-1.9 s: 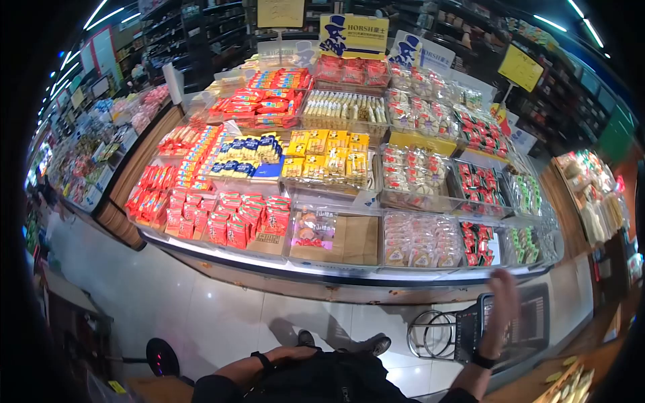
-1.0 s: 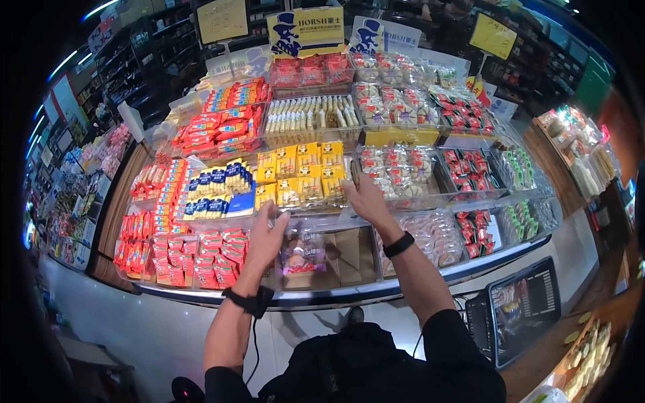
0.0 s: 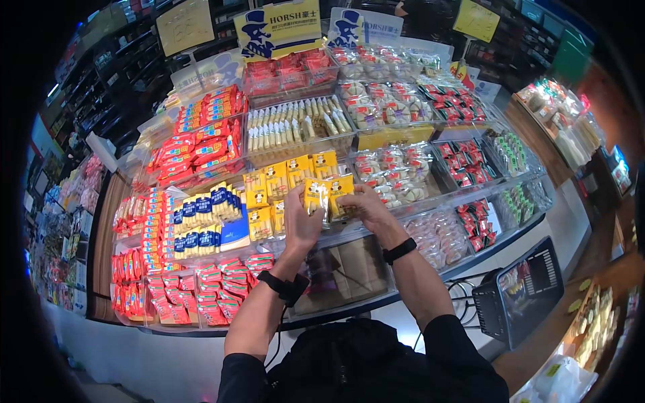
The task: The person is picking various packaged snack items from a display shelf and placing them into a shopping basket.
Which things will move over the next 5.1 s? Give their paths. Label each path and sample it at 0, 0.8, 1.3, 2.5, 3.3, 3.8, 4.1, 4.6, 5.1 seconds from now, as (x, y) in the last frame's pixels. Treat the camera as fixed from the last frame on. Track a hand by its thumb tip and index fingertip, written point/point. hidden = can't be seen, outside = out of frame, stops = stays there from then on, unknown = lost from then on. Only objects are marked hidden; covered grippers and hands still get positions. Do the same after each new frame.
bunch of yellow snack packets: (316, 197) (309, 191) (320, 195) (385, 220) (434, 344) (459, 348) (524, 319) (554, 296) (537, 287)
small bunch of yellow snack packets: (343, 191) (338, 184) (331, 188) (390, 220) hidden hidden hidden (544, 295) (535, 289)
small bunch of yellow snack packets: hidden (324, 189) (326, 191) (379, 220) hidden hidden hidden (538, 295) (528, 288)
left hand: (321, 210)/(304, 188) (301, 196)/(300, 183) (311, 189)/(308, 188) (369, 246)/(350, 212) (404, 343)/(405, 331) (434, 343)/(420, 314) (500, 315)/(489, 292) (542, 286)/(532, 277) (527, 277)/(524, 273)
right hand: (340, 200)/(342, 192) (333, 190)/(323, 181) (325, 188)/(311, 189) (386, 235)/(363, 220) (403, 359)/(393, 327) (435, 358)/(431, 326) (510, 330)/(502, 299) (543, 298)/(537, 287) (532, 295)/(535, 282)

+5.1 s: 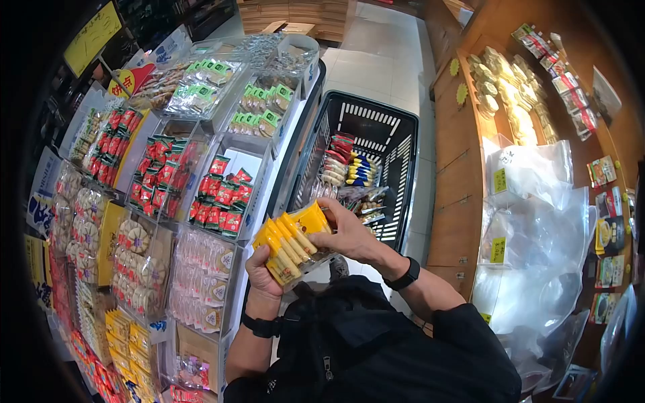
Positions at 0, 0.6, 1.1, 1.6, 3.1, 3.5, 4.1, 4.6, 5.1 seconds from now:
bunch of yellow snack packets: (281, 255) (268, 248) (282, 240) (281, 237) (280, 235) (282, 233) (280, 232) (283, 211) (295, 214)
small bunch of yellow snack packets: (310, 226) (366, 133) (362, 140) (359, 145) (355, 151) (353, 151) (359, 148) stops
small bunch of yellow snack packets: (296, 238) (278, 230) (292, 218) (292, 216) (292, 214) (292, 212) (290, 210) (294, 187) (309, 186)
left hand: (265, 248)/(278, 221) (254, 242)/(269, 219) (275, 237)/(280, 221) (274, 235)/(279, 219) (272, 230)/(279, 218) (272, 229)/(279, 217) (271, 228)/(279, 216) (278, 205)/(284, 190) (289, 203)/(297, 192)
right hand: (312, 239)/(312, 205) (373, 143)/(379, 129) (360, 146)/(362, 136) (368, 150)/(378, 152) (358, 155)/(359, 153) (355, 158)/(354, 154) (359, 142)/(360, 140) (301, 202)/(298, 204) (317, 198)/(314, 200)

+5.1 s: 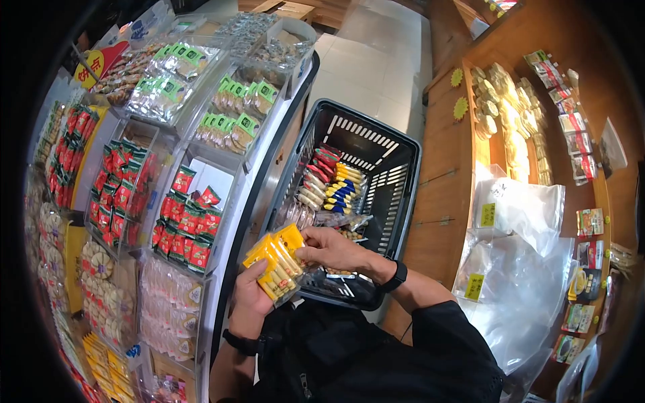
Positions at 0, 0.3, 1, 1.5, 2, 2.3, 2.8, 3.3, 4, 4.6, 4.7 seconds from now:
bunch of yellow snack packets: (270, 270) (273, 268) (265, 275) (268, 275) (268, 275) (271, 276) (271, 274) (287, 257) (376, 180) (366, 186) (367, 186)
small bunch of yellow snack packets: (289, 247) (296, 242) (347, 158) (345, 166) (343, 168) (341, 167) (341, 168) (350, 166) stops
left hand: (264, 260)/(273, 239) (264, 259)/(273, 237) (260, 269)/(264, 246) (264, 268)/(266, 244) (267, 272)/(266, 247) (269, 273)/(268, 249) (271, 270)/(269, 247) (286, 250)/(286, 232) (265, 268)/(265, 247) (239, 301)/(238, 282) (238, 302)/(237, 283)
right hand: (297, 254)/(293, 251) (303, 251)/(294, 242) (347, 158)/(352, 159) (347, 160)/(354, 160) (352, 166)/(355, 162) (349, 163)/(350, 159) (340, 169)/(346, 164) (308, 222)/(306, 199) (369, 185)/(386, 183) (360, 194)/(379, 187) (361, 194)/(378, 186)

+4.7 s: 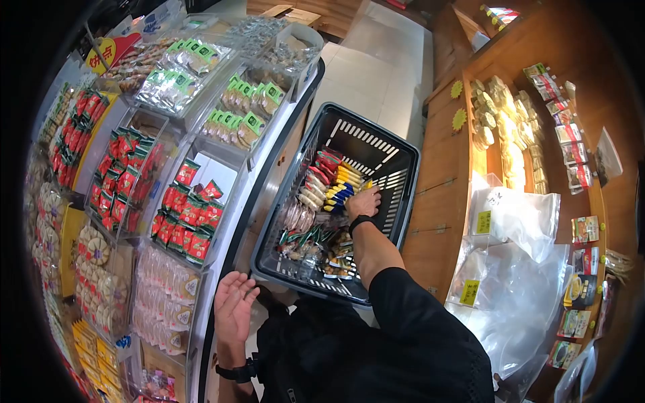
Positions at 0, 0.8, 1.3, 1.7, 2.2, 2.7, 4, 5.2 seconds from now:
bunch of yellow snack packets: (367, 188) (369, 188) (362, 199) (357, 199) (356, 196) (364, 201) (364, 201) hidden
left hand: (237, 292)/(236, 274) (237, 279)/(238, 264) (230, 278)/(232, 264) (234, 276)/(235, 261) (236, 273)/(237, 261) (232, 279)/(234, 268) (247, 331)/(245, 322) (207, 388)/(209, 384)
right hand: (360, 197)/(377, 190) (361, 194)/(367, 193) (359, 191)/(363, 190) (356, 193)/(361, 190) (351, 195)/(358, 191) (382, 145)/(383, 150) (305, 306)/(301, 301) (329, 252)/(321, 248)

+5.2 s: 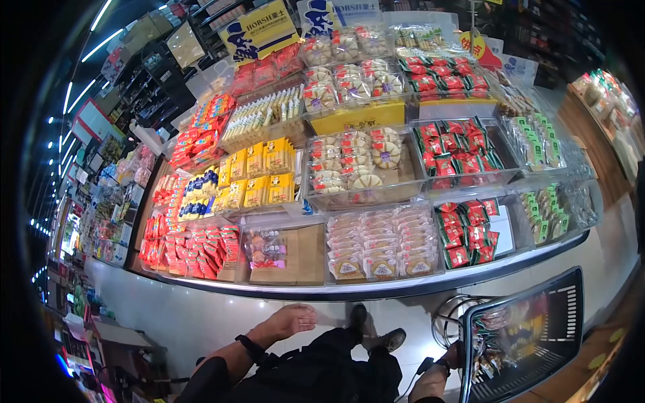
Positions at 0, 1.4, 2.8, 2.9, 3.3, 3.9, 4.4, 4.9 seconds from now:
small bunch of yellow snack packets: hidden (382, 378) (350, 373) (350, 373) hidden hidden hidden hidden
small bunch of yellow snack packets: hidden (389, 377) (356, 374) (356, 374) hidden hidden hidden hidden
black wheeled shopping basket: (521, 338) (365, 371) (400, 369) stops
left hand: (308, 311)/(312, 310) (212, 321)/(219, 320) (177, 271)/(191, 272) (178, 270)/(196, 270) (167, 253)/(178, 247) (154, 235)/(160, 222) (157, 230)/(163, 220) (164, 227)/(170, 217)
right hand: (473, 354)/(475, 347) (337, 371)/(337, 364) (206, 295)/(217, 287) (206, 297)/(217, 287) (204, 255)/(216, 242) (239, 116)/(266, 109) (238, 131)/(266, 113) (237, 133)/(268, 111)

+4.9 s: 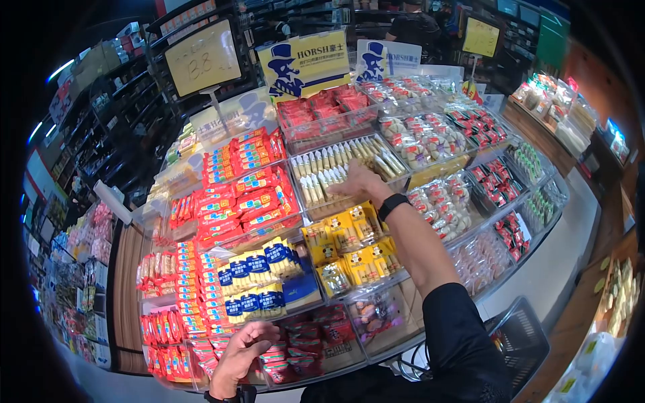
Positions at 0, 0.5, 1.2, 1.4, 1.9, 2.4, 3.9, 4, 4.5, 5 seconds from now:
bunch of white and gold snack packets: (336, 179) (336, 179) (334, 181) (333, 180) (336, 178) (335, 183) (356, 174) (355, 175) (349, 183) (339, 166)
left hand: (270, 346)/(272, 327) (270, 320)/(272, 298) (333, 196)/(323, 178) (333, 197)/(323, 177) (349, 182)/(326, 174) (349, 178)/(324, 171) (352, 176)/(328, 170) (353, 176)/(327, 173) (340, 169)/(324, 165) (341, 171)/(325, 157)
right hand: (329, 191)/(354, 163) (337, 188)/(354, 165) (337, 187)/(360, 166) (338, 185)/(362, 165) (342, 184)/(359, 175) (342, 179)/(361, 171) (347, 175)/(367, 174) (353, 177)/(366, 176) (347, 171)/(362, 175) (352, 165)/(357, 165)

